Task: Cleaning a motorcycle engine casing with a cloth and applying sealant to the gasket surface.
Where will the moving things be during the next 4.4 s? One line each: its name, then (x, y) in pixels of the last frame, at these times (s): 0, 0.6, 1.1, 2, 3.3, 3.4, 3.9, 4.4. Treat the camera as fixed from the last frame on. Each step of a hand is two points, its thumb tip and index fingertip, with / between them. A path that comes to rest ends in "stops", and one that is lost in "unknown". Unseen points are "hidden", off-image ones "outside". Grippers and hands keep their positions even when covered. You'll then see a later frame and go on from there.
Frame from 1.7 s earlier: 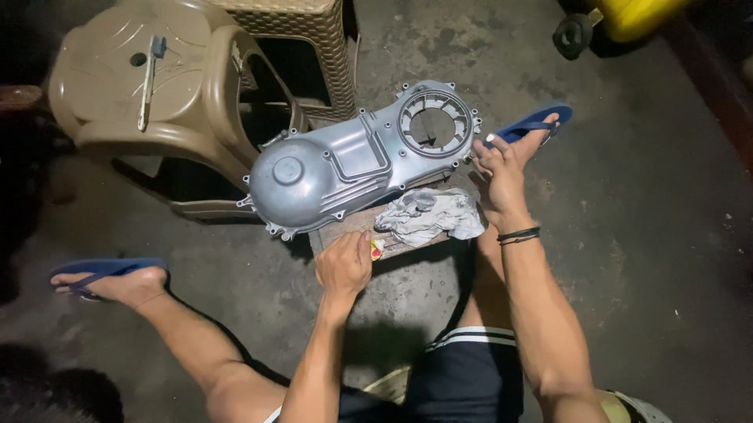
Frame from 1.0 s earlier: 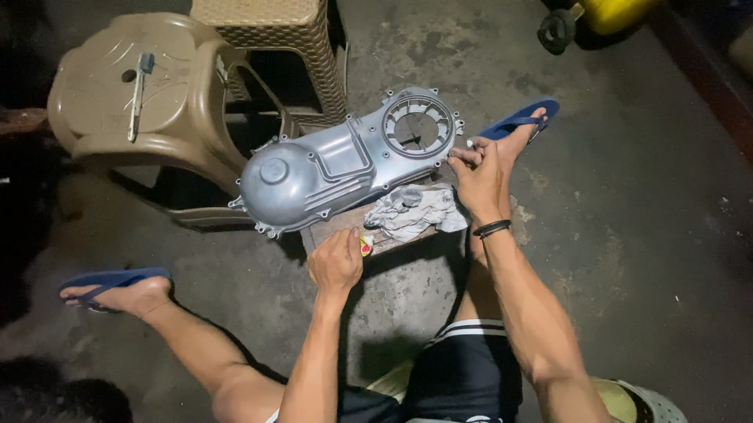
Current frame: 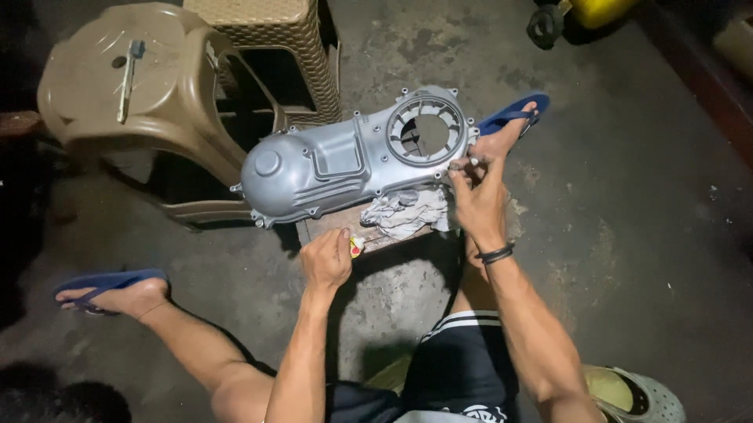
silver motorcycle engine casing: (353, 159) (363, 171) (371, 162) stops
small yellow and white sealant tube: (354, 247) (350, 247) (345, 243) (366, 230) (347, 254) stops
left hand: (343, 229)/(341, 252) (340, 228)/(339, 250) (333, 228)/(332, 252) (351, 215)/(348, 237) (344, 222)/(359, 256) (341, 220)/(353, 257) (344, 217)/(359, 252) (343, 218)/(357, 251)
right hand: (454, 173)/(472, 160) (448, 223)/(474, 214) (485, 224)/(496, 209) (518, 207)/(520, 190) (462, 224)/(468, 194) (462, 225)/(467, 197) (457, 224)/(456, 201) (469, 216)/(457, 198)

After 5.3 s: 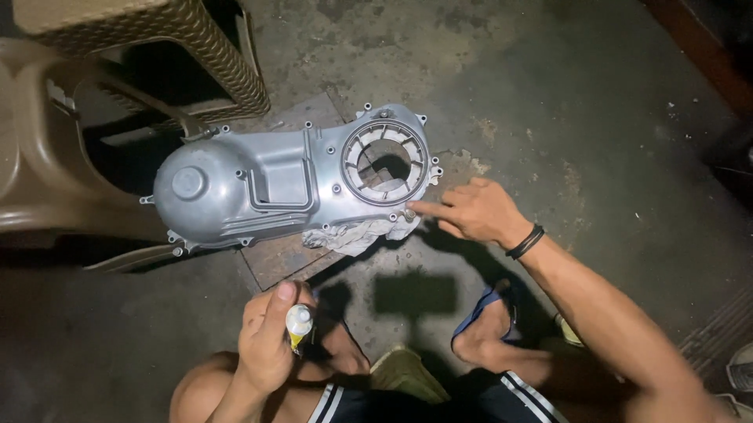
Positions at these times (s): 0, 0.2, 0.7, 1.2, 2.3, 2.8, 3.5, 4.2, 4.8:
left hand: (284, 287)/(309, 320) (284, 285)/(312, 318) (281, 277)/(309, 313) (279, 277)/(309, 310) (283, 277)/(313, 315) (286, 278)/(316, 311) (288, 277)/(316, 312) (294, 279)/(322, 317) (294, 275)/(322, 311)
right hand: (439, 214)/(412, 202) (433, 220)/(415, 198) (427, 223)/(412, 202) (435, 209)/(423, 190) (420, 225)/(424, 191) (419, 225)/(422, 191) (420, 232)/(422, 186) (426, 220)/(427, 177) (427, 228)/(412, 195)

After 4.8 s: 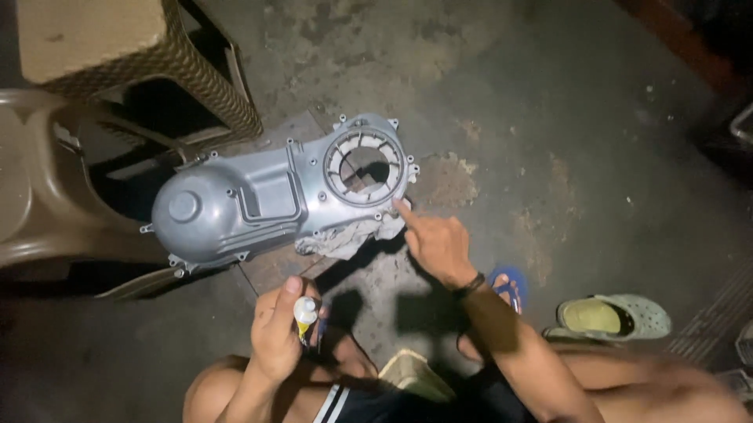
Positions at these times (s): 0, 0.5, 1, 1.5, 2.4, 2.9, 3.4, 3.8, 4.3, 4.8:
right hand: (415, 229)/(398, 200) (424, 210)/(403, 194) (416, 233)/(397, 207) (400, 235)/(398, 199) (408, 231)/(404, 192) (421, 217)/(417, 175) (431, 200)/(418, 168) (425, 201)/(417, 163) (421, 204)/(411, 170) (414, 212)/(402, 181)

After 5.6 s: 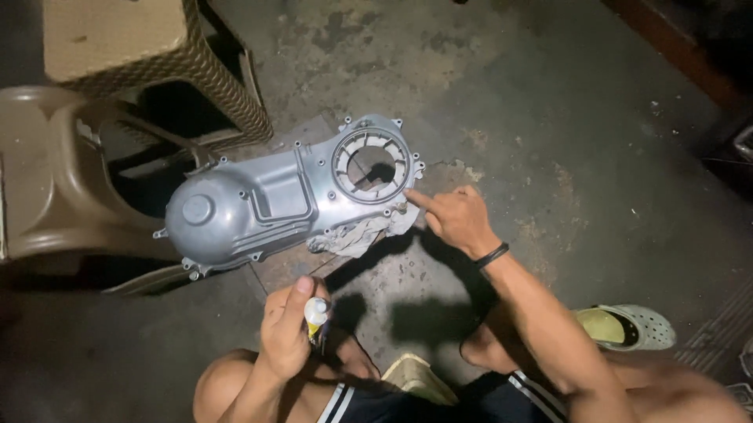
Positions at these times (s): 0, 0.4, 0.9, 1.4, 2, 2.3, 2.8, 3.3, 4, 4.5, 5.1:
small yellow and white sealant tube: (315, 317) (320, 319) (327, 318) (328, 319) (332, 316) (335, 314) (338, 313) (332, 315) (336, 314) (330, 317) (330, 316)
left hand: (302, 282)/(325, 317) (307, 284)/(328, 315) (316, 281)/(334, 315) (316, 285)/(336, 316) (321, 282)/(339, 315) (324, 281)/(343, 313) (327, 280)/(343, 315) (321, 281)/(338, 314) (326, 279)/(343, 312) (319, 282)/(334, 316) (319, 282)/(336, 315)
right hand: (431, 213)/(407, 194) (422, 204)/(390, 205) (419, 206)/(382, 208) (431, 200)/(390, 203) (427, 207)/(389, 206) (424, 212)/(390, 206) (429, 212)/(391, 206) (442, 201)/(406, 195) (435, 212)/(400, 201) (438, 199)/(407, 187) (428, 211)/(401, 196)

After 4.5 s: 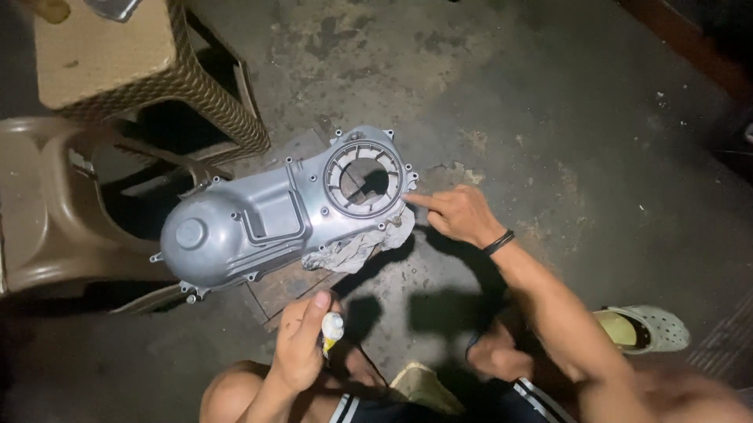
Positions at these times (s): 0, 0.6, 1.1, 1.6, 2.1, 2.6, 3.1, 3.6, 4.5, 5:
small yellow and white sealant tube: (332, 331) (331, 330) (333, 330) (341, 328) (347, 327) (345, 326) (339, 325) stops
left hand: (320, 297)/(335, 330) (320, 296)/(338, 329) (321, 296)/(339, 329) (329, 293)/(346, 330) (336, 294)/(353, 325) (334, 291)/(352, 323) (330, 290)/(348, 323) (325, 291)/(342, 325) stops
right hand: (437, 208)/(406, 197) (428, 219)/(400, 206) (418, 228)/(408, 188) (420, 218)/(407, 179) (421, 214)/(411, 176) (422, 213)/(415, 178) (425, 200)/(420, 163) (437, 198)/(418, 162) (432, 202)/(418, 168) (427, 205)/(416, 172)

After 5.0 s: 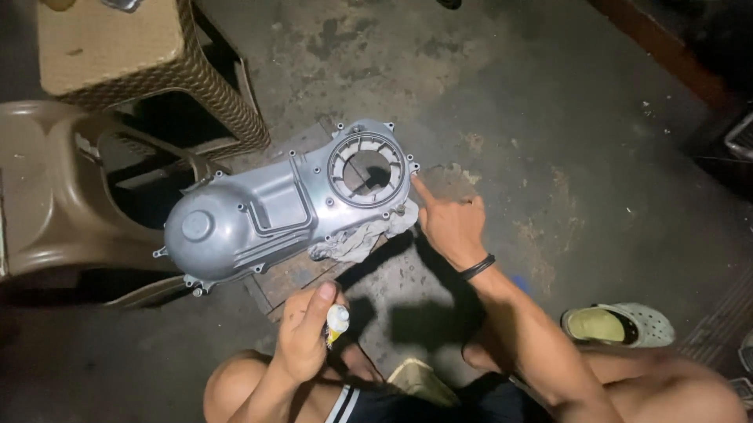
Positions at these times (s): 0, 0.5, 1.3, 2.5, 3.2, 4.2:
left hand: (325, 288)/(345, 321) (324, 290)/(342, 323) (324, 288)/(341, 321) (312, 287)/(332, 311) (325, 285)/(344, 314) (324, 284)/(342, 315)
right hand: (427, 208)/(417, 175) (432, 205)/(421, 174) (423, 200)/(417, 176) (413, 232)/(402, 195) (402, 213)/(402, 189) (404, 216)/(402, 184)

